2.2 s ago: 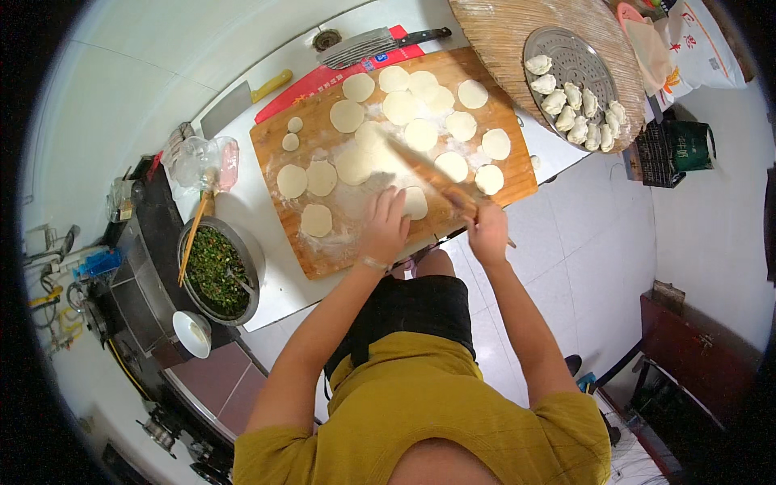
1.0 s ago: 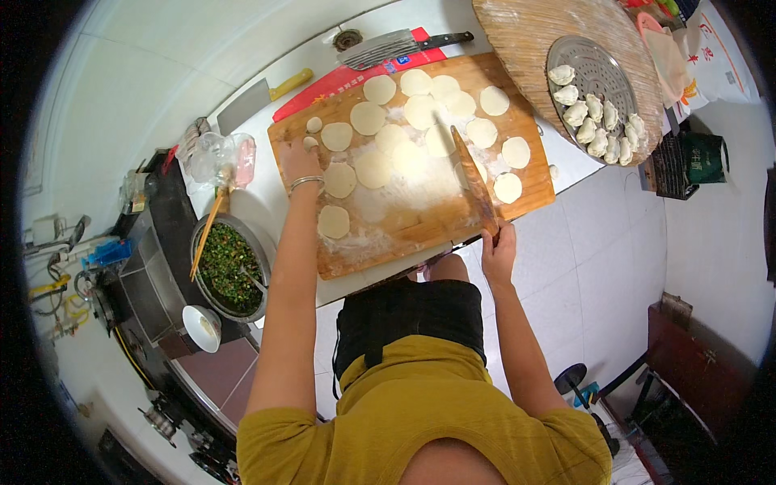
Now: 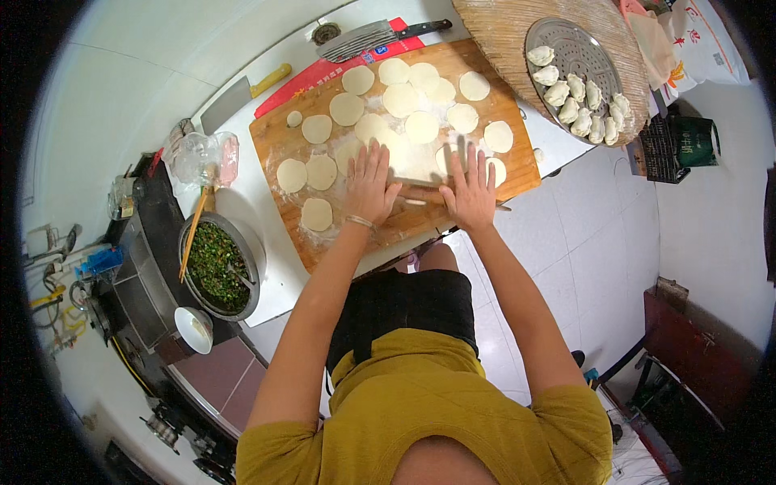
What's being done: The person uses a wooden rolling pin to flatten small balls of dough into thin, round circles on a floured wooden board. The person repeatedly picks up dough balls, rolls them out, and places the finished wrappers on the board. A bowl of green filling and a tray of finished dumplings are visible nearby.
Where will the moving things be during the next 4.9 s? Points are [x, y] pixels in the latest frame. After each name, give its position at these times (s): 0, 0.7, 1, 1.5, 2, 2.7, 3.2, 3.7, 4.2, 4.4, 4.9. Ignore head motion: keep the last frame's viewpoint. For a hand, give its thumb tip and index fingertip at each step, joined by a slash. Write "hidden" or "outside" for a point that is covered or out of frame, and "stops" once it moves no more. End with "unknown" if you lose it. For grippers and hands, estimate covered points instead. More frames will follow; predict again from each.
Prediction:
wooden rolling pin: [422, 194] [426, 207] [431, 204] [439, 191] [418, 202] [419, 210] [414, 214] [475, 167] [495, 180] [496, 185] [464, 190]
piece of dumpling dough: [416, 199] [417, 207] [421, 208] [414, 193] [418, 187] [419, 192] [417, 194] [433, 154] [442, 157] [442, 156] [373, 199]
left hand: [396, 184]/[384, 147] [404, 207]/[392, 167] [415, 218]/[424, 206] [380, 203]/[365, 181] [396, 214]/[374, 179] [397, 230]/[378, 195] [387, 236]/[365, 202] [419, 184]/[412, 158] [420, 149]/[402, 136] [415, 151]/[411, 155] [357, 199]/[355, 187]
right hand: [440, 193]/[453, 158] [444, 218]/[448, 188] [449, 220]/[452, 202] [461, 217]/[467, 200] [441, 203]/[444, 166] [453, 207]/[460, 174] [449, 213]/[442, 187] [490, 204]/[497, 194] [510, 226]/[514, 217] [511, 231]/[515, 223] [487, 233]/[493, 222]

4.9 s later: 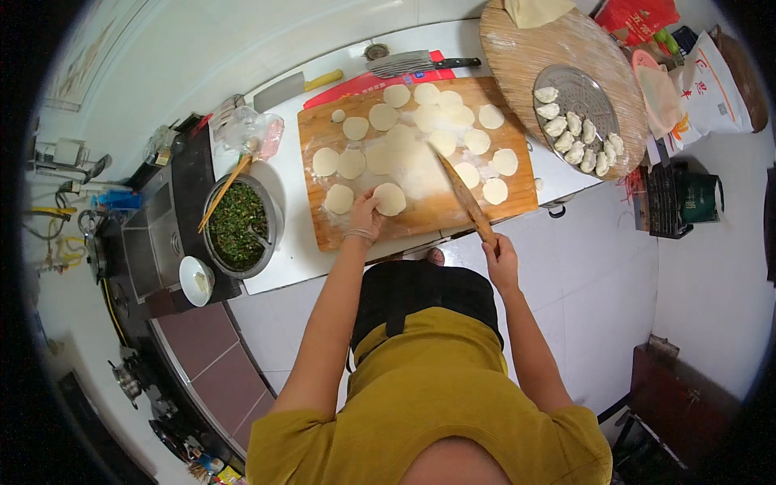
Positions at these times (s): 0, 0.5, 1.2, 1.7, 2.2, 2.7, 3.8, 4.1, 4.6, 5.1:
wooden rolling pin: [469, 204] [449, 205] [413, 202] [413, 195] [422, 225] [451, 254] [454, 256] [483, 250] [486, 240] [473, 228]
piece of dumpling dough: [389, 199] [410, 214] [412, 210] [410, 199] [413, 205] [418, 217] [411, 217] [415, 217] [420, 218] [330, 160]
left hand: [375, 197]/[376, 187] [408, 207]/[411, 200] [394, 203]/[377, 172] [391, 207]/[364, 185] [403, 245]/[384, 221] [424, 243]/[414, 217] [545, 356]/[552, 340] [439, 188]/[435, 186] [417, 214]/[409, 201] [357, 162]/[353, 157]
right hand: [484, 244]/[491, 236] [463, 245]/[472, 236] [434, 194]/[435, 163] [427, 175]/[426, 145] [457, 220]/[449, 209] [474, 254]/[473, 247] [480, 273]/[484, 262] [504, 270]/[511, 261] [502, 274]/[513, 266] [487, 265]/[499, 257]

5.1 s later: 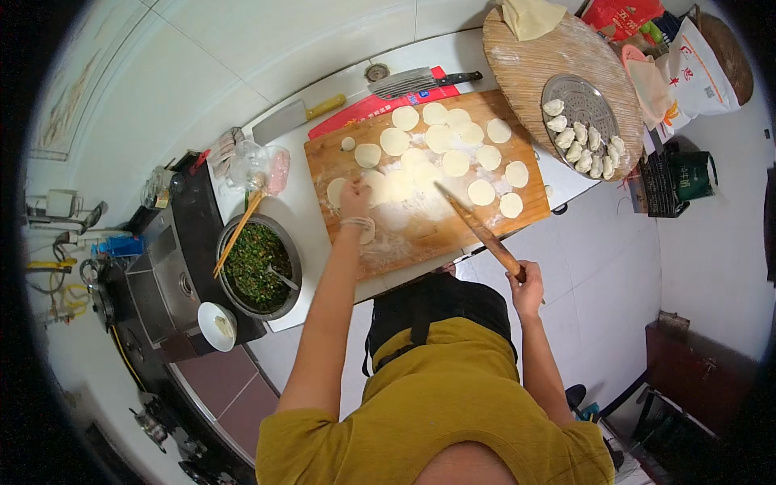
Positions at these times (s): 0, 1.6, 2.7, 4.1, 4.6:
wooden rolling pin: [491, 241] [455, 227] [460, 227] [445, 242] [447, 240]
piece of dumpling dough: [342, 190] [337, 167] stops
piece of dumpling dough: [348, 144] [452, 236] [453, 247] [449, 230] [448, 232]
left hand: [369, 188]/[363, 184] [431, 237]/[419, 206] [450, 251]/[446, 229] [423, 262]/[406, 233] [418, 260]/[405, 229]
right hand: [508, 275]/[519, 266] [476, 228]/[483, 200] [479, 241]/[482, 228] [464, 240]/[468, 212] [473, 244]/[472, 228]

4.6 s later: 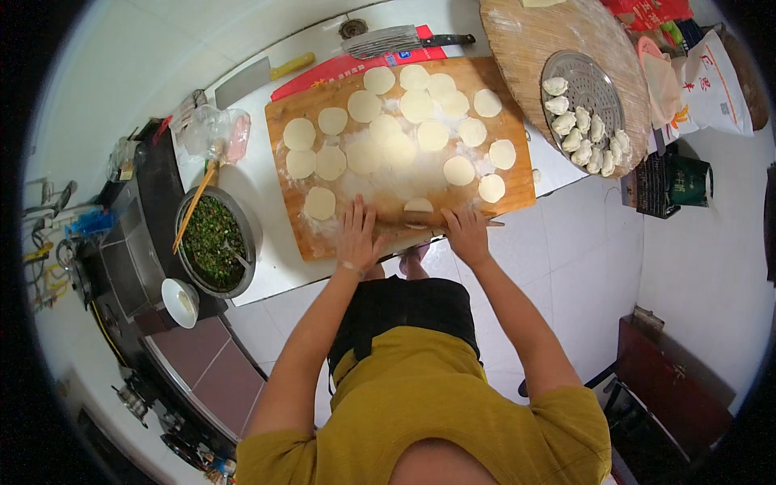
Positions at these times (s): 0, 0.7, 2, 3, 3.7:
wooden rolling pin: [417, 218] [470, 180] [408, 213] [431, 198] [521, 157]
piece of dumpling dough: [418, 212] [433, 190] [399, 199] stops
left hand: [384, 238]/[371, 203] [425, 188]/[415, 167] [382, 232]/[371, 200] [389, 229]/[372, 193] [398, 211]/[395, 182]
right hand: [446, 225]/[446, 208] [477, 224]/[474, 218] [439, 222]/[436, 200] [453, 224]/[464, 207] [520, 186]/[532, 177]

